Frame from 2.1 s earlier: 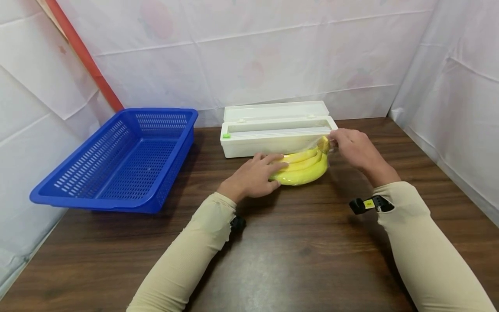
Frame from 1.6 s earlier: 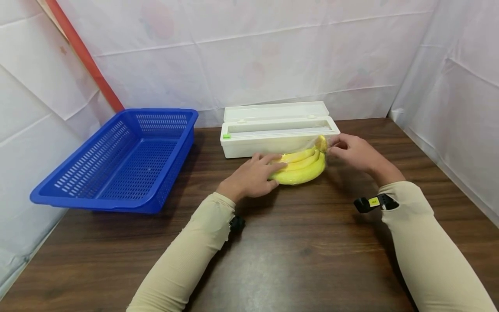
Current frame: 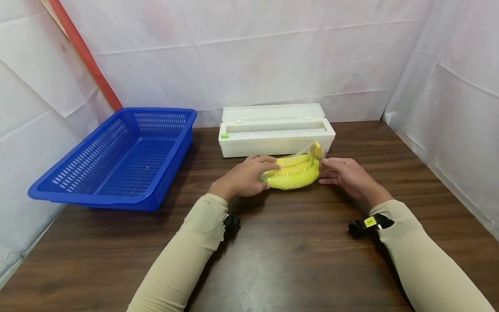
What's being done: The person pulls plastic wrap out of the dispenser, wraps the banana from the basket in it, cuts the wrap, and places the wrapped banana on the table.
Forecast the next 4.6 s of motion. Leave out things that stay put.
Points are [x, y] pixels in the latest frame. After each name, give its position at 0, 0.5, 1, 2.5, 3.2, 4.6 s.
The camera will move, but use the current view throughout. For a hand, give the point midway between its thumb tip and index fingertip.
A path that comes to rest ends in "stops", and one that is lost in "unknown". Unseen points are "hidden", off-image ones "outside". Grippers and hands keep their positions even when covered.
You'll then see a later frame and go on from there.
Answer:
left hand: [269, 177] [270, 178] [270, 178] [271, 175] [282, 167] [289, 165]
right hand: [313, 164] [314, 166] [315, 163] [320, 154] [315, 158] [312, 162]

